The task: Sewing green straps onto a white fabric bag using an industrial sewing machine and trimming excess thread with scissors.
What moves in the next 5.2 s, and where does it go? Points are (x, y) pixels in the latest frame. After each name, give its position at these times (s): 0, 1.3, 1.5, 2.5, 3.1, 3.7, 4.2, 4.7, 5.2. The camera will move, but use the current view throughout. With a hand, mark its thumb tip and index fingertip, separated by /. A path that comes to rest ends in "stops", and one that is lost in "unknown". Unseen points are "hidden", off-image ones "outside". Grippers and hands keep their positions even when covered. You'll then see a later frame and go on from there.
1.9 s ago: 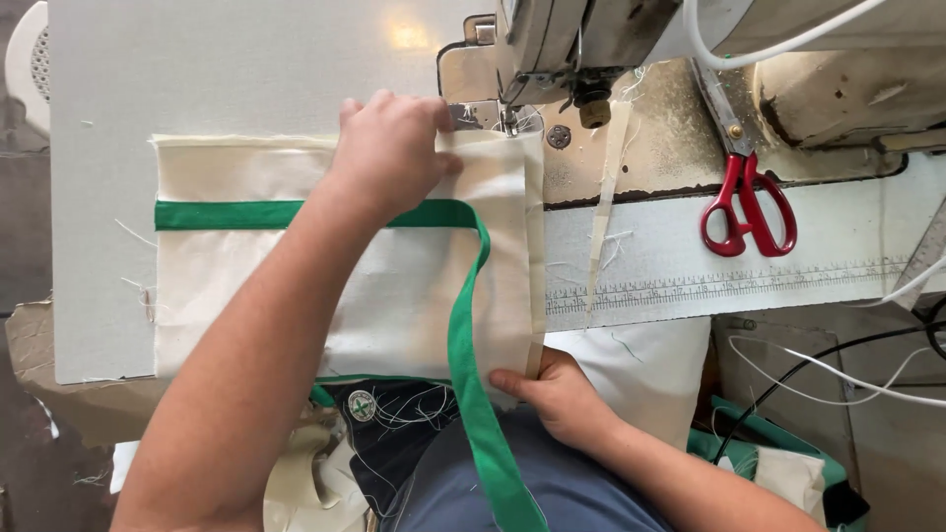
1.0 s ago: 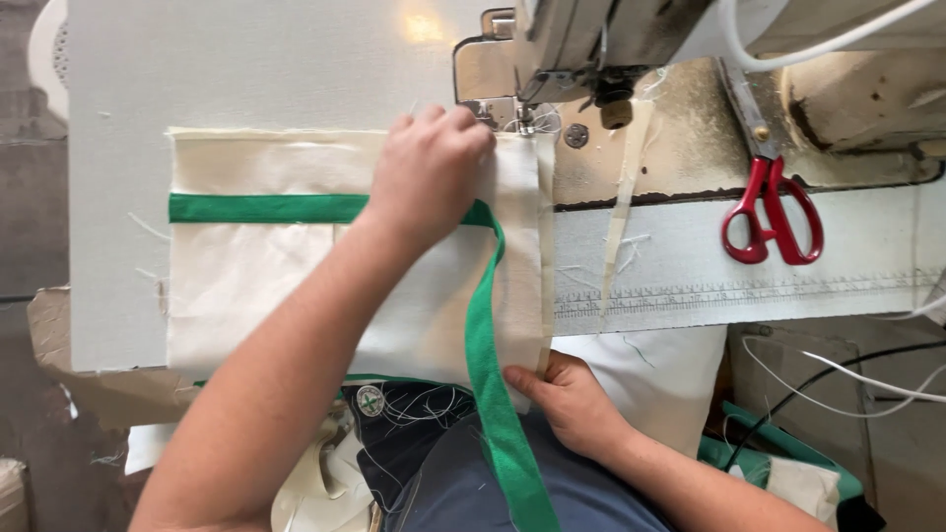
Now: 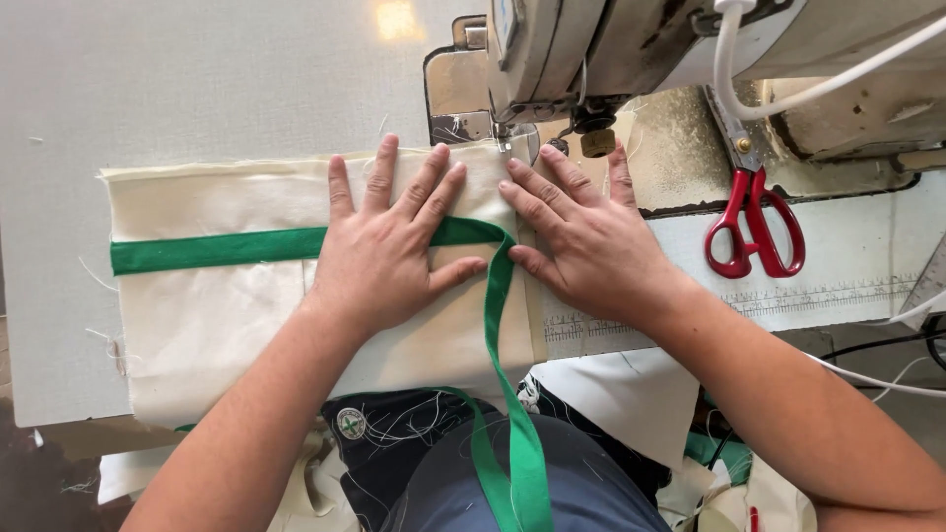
white fabric bag with green straps: (325, 284) (325, 294) (326, 286) (327, 283) (340, 294) (328, 315) (330, 332) (331, 311) (327, 259)
left hand: (487, 270)/(462, 166) (491, 290)/(471, 185) (489, 278)/(467, 174) (491, 261)/(466, 158) (506, 375)/(439, 235) (377, 369)/(323, 294) (523, 353)/(522, 285) (522, 327)/(513, 244) (523, 257)/(506, 177)
right hand: (508, 255)/(498, 183) (562, 135)/(574, 153) (527, 192)/(527, 176) (878, 168)/(905, 152) outside/(444, 477) (504, 411)/(493, 386) (509, 448)/(495, 439) (510, 443)/(490, 440) (518, 394)/(499, 391)

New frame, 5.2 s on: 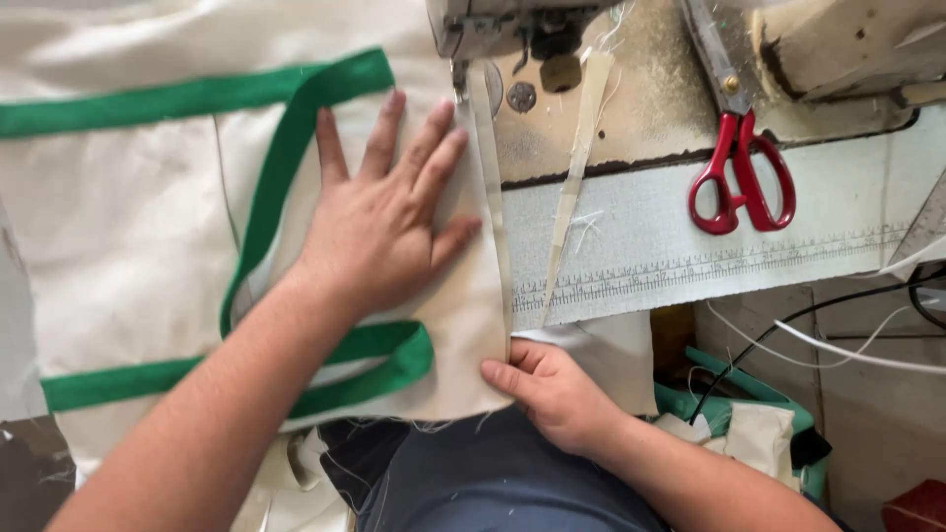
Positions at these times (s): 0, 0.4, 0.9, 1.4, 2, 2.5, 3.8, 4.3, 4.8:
white fabric bag with green straps: (259, 229) (259, 219) (252, 211) (247, 158) (247, 129) (237, 115) outside outside outside
left hand: (483, 219)/(463, 127) (494, 294)/(455, 181) (488, 290)/(459, 186) (485, 244)/(453, 136) (480, 259)/(458, 147) (481, 261)/(453, 152) (448, 35)/outside (451, 16)/outside (313, 66)/outside
right hand: (487, 367)/(468, 365) (482, 351)/(464, 370) (485, 367)/(487, 382) (532, 290)/(486, 279) (512, 331)/(505, 295) (530, 322)/(492, 286) unknown

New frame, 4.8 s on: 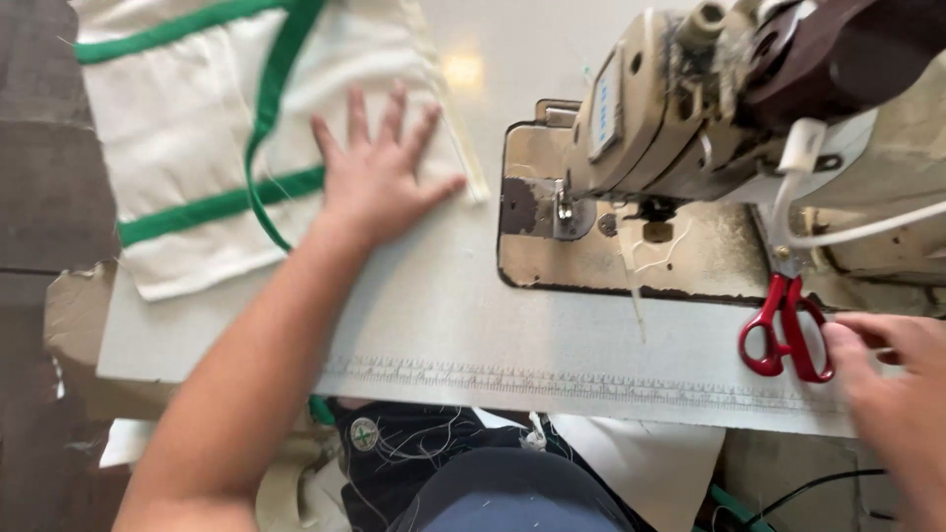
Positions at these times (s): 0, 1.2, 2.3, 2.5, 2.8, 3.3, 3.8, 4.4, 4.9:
white fabric bag with green straps: (273, 126) (300, 294) (318, 308) (325, 318) (323, 320) (345, 321) (325, 327) (314, 336) (311, 359)
red-handled scissors: (785, 284) (571, 477) (583, 475) (572, 473) (570, 464) (551, 432) (544, 458) (543, 461) (529, 461)
left hand: (463, 178)/(433, 100) (511, 378)/(466, 270) (522, 398)/(465, 277) (536, 434)/(476, 307) (535, 436)/(474, 310) (459, 269)/(404, 161) (470, 339)/(415, 219) (460, 349)/(410, 226) (463, 382)/(412, 256)
right hand: (818, 329)/(835, 304) outside/(579, 530) outside outside outside (552, 499)/(582, 501) (549, 530)/outside outside outside

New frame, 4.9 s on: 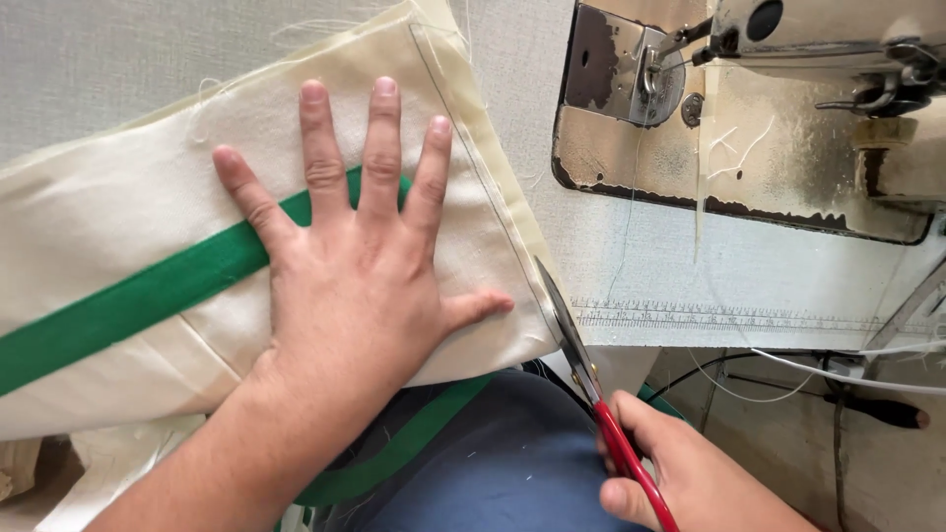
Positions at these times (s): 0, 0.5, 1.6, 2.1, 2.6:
white fabric bag with green straps: (273, 281) (290, 296) (286, 284) (215, 269) (101, 138)
red-handled scissors: (599, 406) (582, 381) (540, 267) (567, 213) (842, 191)
left hand: (511, 311)/(447, 114) (516, 345)/(456, 160) (521, 344)/(467, 159) (471, 312)/(395, 118) (502, 257)/(499, 185)
right hand: (603, 489)/(611, 469) (591, 468)/(588, 439) (536, 348)/(559, 349) (559, 299)/(592, 302) (784, 235)/(819, 257)

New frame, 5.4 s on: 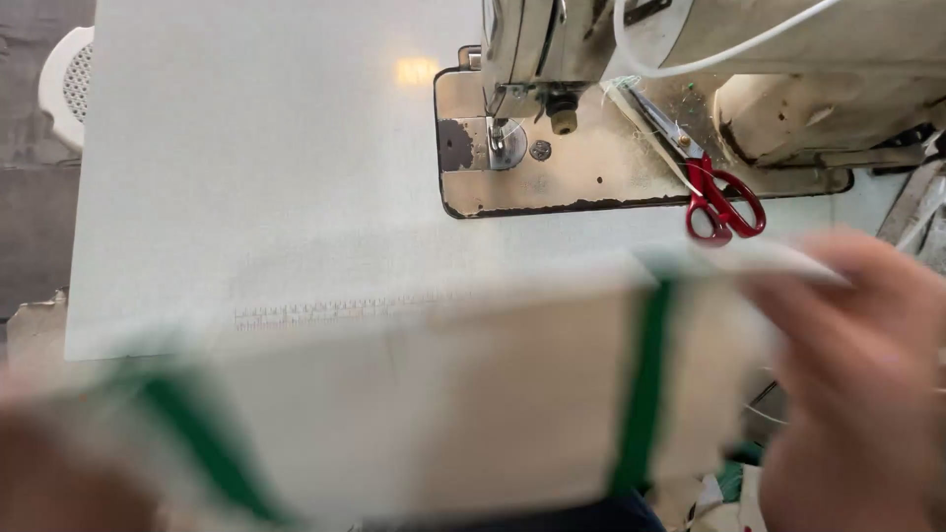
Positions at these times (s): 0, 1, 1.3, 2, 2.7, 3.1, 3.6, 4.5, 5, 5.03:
white fabric bag with green straps: (429, 406) (420, 287) (418, 277) (413, 242) (417, 249) (413, 248) (411, 243) (406, 239) (407, 226) (406, 226)
right hand: (740, 288)/(735, 295) (492, 248)/(502, 180) (508, 237)/(512, 173) (500, 211)/(505, 144) (783, 133)/(782, 131) (785, 180)/(798, 162) (523, 288)/(519, 226) (505, 314)/(506, 234) (502, 292)/(503, 212) (502, 290)/(503, 209)

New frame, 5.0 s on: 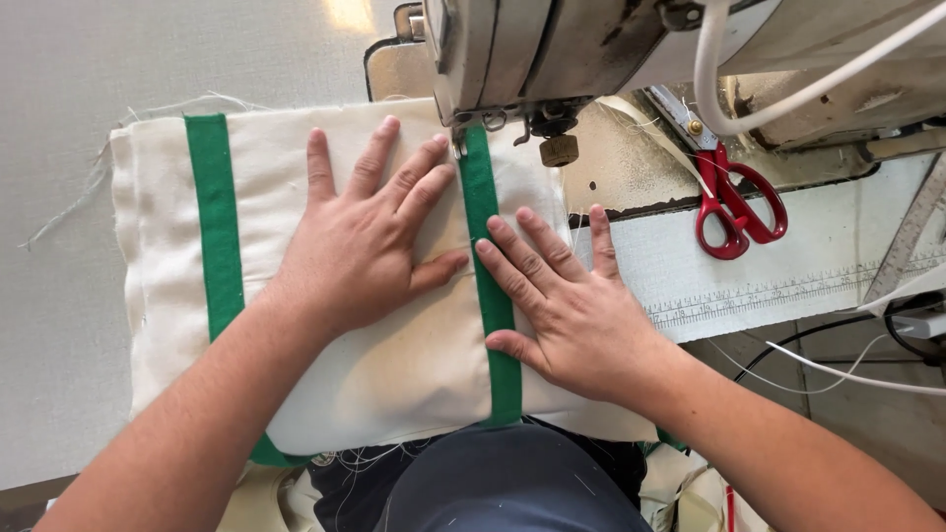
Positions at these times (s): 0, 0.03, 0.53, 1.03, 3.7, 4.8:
white fabric bag with green straps: (355, 278) (352, 277) (347, 249) (346, 227) (35, 163) (62, 234)
left hand: (469, 262)/(449, 161) (468, 258)/(449, 157) (462, 201)/(440, 106) (459, 156)/(432, 72) (258, 145)/(166, 44) (247, 357)/(248, 255)
right hand: (487, 345)/(480, 245) (486, 342)/(479, 241) (479, 288)/(472, 187) (475, 247)/(475, 142) unknown

